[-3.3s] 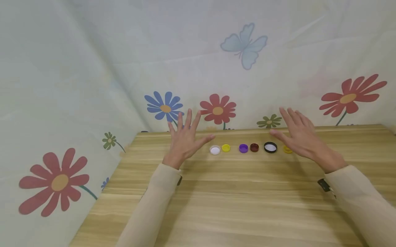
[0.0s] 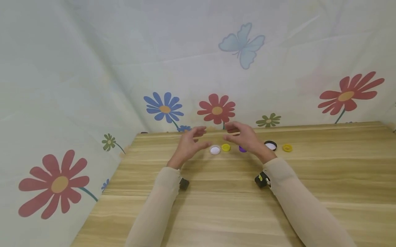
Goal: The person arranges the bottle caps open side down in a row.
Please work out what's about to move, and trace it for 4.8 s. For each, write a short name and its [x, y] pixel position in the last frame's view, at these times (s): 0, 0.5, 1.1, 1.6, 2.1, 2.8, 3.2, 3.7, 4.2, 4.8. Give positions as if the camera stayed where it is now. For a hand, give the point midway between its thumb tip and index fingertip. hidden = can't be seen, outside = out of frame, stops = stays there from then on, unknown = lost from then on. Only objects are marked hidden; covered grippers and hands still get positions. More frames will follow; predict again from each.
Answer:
white bottle cap: [215, 150] [215, 150] [215, 150] [215, 150] [214, 149] [213, 144] [211, 141] [210, 139] stops
left hand: [205, 135] [206, 139] [207, 144] [208, 147] [208, 148] [207, 144] [206, 140] stops
right hand: [220, 132] [215, 138] [212, 143] [212, 146] [212, 147] [210, 143] [210, 140] [210, 139] stops

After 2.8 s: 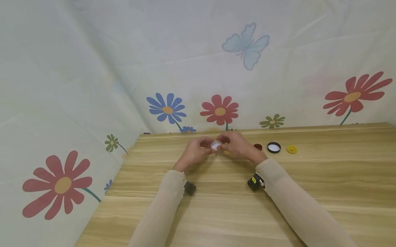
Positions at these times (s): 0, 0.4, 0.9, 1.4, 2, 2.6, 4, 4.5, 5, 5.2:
white bottle cap: [216, 145] [214, 142] [213, 140] [215, 138] [215, 138] [216, 137] [215, 141] [215, 148] [215, 155] [215, 157]
left hand: [210, 145] [209, 141] [208, 140] [208, 139] [208, 138] [209, 137] [211, 142] [209, 149] [209, 156] [209, 158]
right hand: [213, 144] [213, 141] [213, 140] [214, 139] [214, 138] [215, 136] [213, 141] [212, 149] [213, 155] [213, 158]

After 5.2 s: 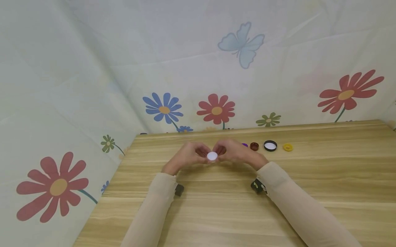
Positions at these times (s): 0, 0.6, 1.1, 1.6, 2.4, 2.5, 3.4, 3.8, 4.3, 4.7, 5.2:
left hand: [207, 157] [207, 158] [207, 161] [207, 160] [210, 145] [211, 144] [218, 145] [220, 146] [220, 144] stops
right hand: [211, 157] [211, 159] [211, 160] [211, 160] [218, 145] [219, 144] [223, 146] [223, 147] [222, 144] stops

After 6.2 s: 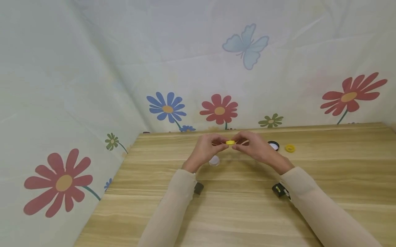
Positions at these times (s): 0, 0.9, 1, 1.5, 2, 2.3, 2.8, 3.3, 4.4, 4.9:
bright yellow bottle cap with green logo: [230, 143] [231, 142] [231, 142] [231, 142] [231, 142] [231, 143] [232, 148] [231, 153] [230, 157] [230, 159]
left hand: [223, 144] [225, 142] [225, 142] [225, 142] [225, 142] [226, 143] [226, 148] [225, 153] [225, 158] [225, 158]
right hand: [228, 143] [229, 141] [229, 141] [229, 141] [228, 143] [228, 144] [228, 149] [228, 153] [228, 157] [228, 159]

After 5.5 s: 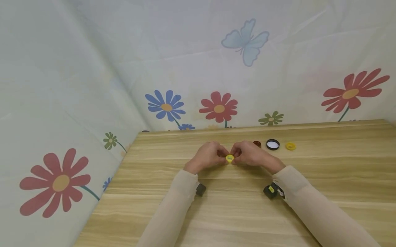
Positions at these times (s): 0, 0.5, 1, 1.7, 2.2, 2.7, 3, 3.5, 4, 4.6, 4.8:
left hand: [224, 157] [225, 155] [232, 144] [237, 143] [237, 143] [238, 145] [238, 146] [238, 146] [239, 146] [238, 143] [238, 143]
right hand: [228, 158] [228, 155] [236, 145] [245, 141] [243, 143] [243, 143] [243, 144] [242, 145] [243, 145] [243, 142] [242, 141]

